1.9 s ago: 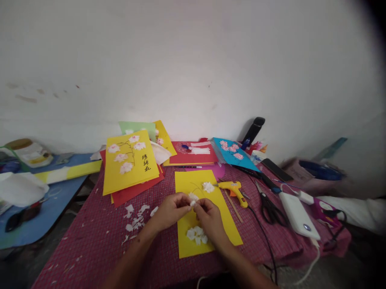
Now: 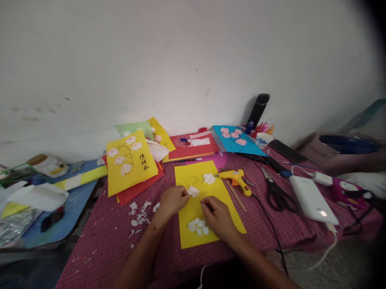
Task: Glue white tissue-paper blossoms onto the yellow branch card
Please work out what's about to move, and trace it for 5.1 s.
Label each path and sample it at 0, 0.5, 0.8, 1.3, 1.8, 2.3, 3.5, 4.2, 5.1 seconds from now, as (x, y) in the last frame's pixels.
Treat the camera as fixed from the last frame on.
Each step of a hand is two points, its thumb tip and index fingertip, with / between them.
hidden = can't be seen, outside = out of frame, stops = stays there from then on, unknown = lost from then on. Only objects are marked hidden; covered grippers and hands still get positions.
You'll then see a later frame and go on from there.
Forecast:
yellow hot glue gun: (236, 177) (236, 177) (236, 177) (236, 177) (236, 177) (236, 177) (236, 177) (236, 177) (221, 200)
white tissue-paper petal: (189, 192) (188, 192) (189, 191) (190, 191) (189, 191) (190, 191) (190, 191) (185, 198) (183, 199)
left hand: (188, 195)/(186, 198) (186, 197)/(185, 198) (187, 195)/(187, 197) (188, 196)/(187, 200) (189, 196)/(187, 199) (187, 196)/(187, 198) (188, 197)/(187, 198) (181, 201)/(183, 204) (180, 202)/(182, 204)
right hand: (205, 205)/(201, 205) (204, 205)/(201, 205) (204, 205)/(200, 205) (204, 205)/(200, 206) (204, 205)/(201, 206) (204, 205)/(201, 206) (204, 205)/(201, 206) (238, 188)/(241, 182) (213, 212)/(216, 207)

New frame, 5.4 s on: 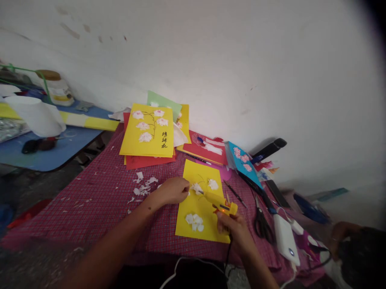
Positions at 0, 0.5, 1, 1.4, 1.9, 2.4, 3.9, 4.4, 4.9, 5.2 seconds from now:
yellow hot glue gun: (222, 204) (202, 209) (200, 206) (202, 206) (202, 206) (206, 206) hidden (236, 209) stops
right hand: (217, 212)/(215, 215) (206, 219)/(205, 212) (206, 217)/(205, 212) (204, 213)/(205, 213) (204, 212)/(206, 215) (206, 212)/(209, 216) unknown

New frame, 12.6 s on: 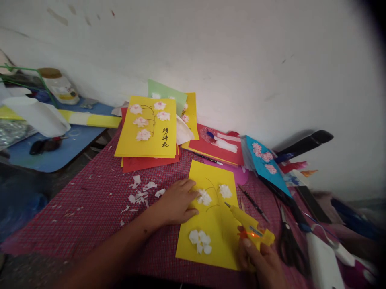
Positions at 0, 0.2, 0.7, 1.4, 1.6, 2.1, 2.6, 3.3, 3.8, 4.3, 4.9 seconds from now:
yellow hot glue gun: (252, 227) (247, 221) (222, 195) (216, 193) (216, 193) (215, 193) (213, 193) (216, 194) (215, 194) (232, 208) (255, 227)
left hand: (197, 213)/(201, 197) (196, 213)/(201, 196) (197, 211)/(201, 194) (197, 210)/(199, 194) (196, 210)/(199, 195) (196, 210)/(199, 194) (196, 210)/(197, 196) (196, 210)/(198, 196) (196, 210)/(198, 196) (196, 210)/(198, 196) (186, 233)/(192, 231)
right hand: (244, 238)/(242, 249) (240, 232)/(238, 242) (223, 208)/(221, 214) (216, 203)/(218, 211) (216, 203)/(219, 211) (216, 203)/(217, 210) (215, 205)/(217, 210) (216, 205)/(216, 210) (217, 205)/(219, 211) unknown

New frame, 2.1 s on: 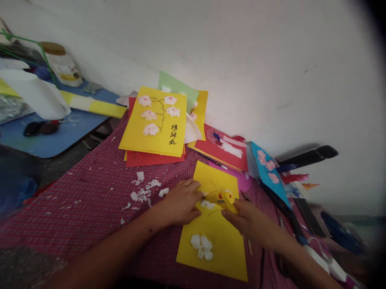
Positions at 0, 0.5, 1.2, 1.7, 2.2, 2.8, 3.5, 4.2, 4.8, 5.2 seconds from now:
yellow hot glue gun: (222, 198) (220, 199) (223, 200) (222, 200) (238, 216) (260, 237) stops
white tissue-paper petal: hidden hidden hidden hidden hidden (197, 239) (200, 238) (199, 198) (198, 197) (195, 199)
left hand: (200, 213)/(204, 198) (200, 214)/(202, 199) (200, 214)/(203, 199) (200, 213)/(203, 199) (200, 213)/(202, 199) (190, 238)/(195, 236) (196, 234)/(195, 235) (197, 194)/(194, 200) (194, 194)/(197, 198) (192, 198)/(193, 197)

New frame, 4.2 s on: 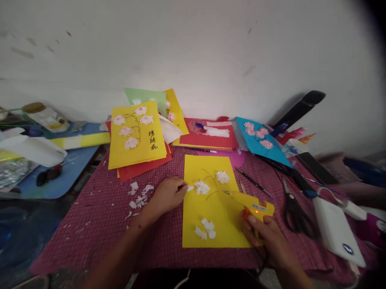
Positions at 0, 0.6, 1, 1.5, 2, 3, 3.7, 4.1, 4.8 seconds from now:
white tissue-paper petal: (190, 188) (189, 188) (186, 190) (187, 191) (191, 189) (198, 186) stops
left hand: (186, 186)/(187, 192) (185, 187)/(190, 189) (182, 190)/(185, 189) (188, 193)/(183, 192) (188, 191)/(186, 195) (195, 188)/(192, 190) (194, 188)/(193, 191) (196, 190)/(196, 192) (194, 191)/(197, 190)

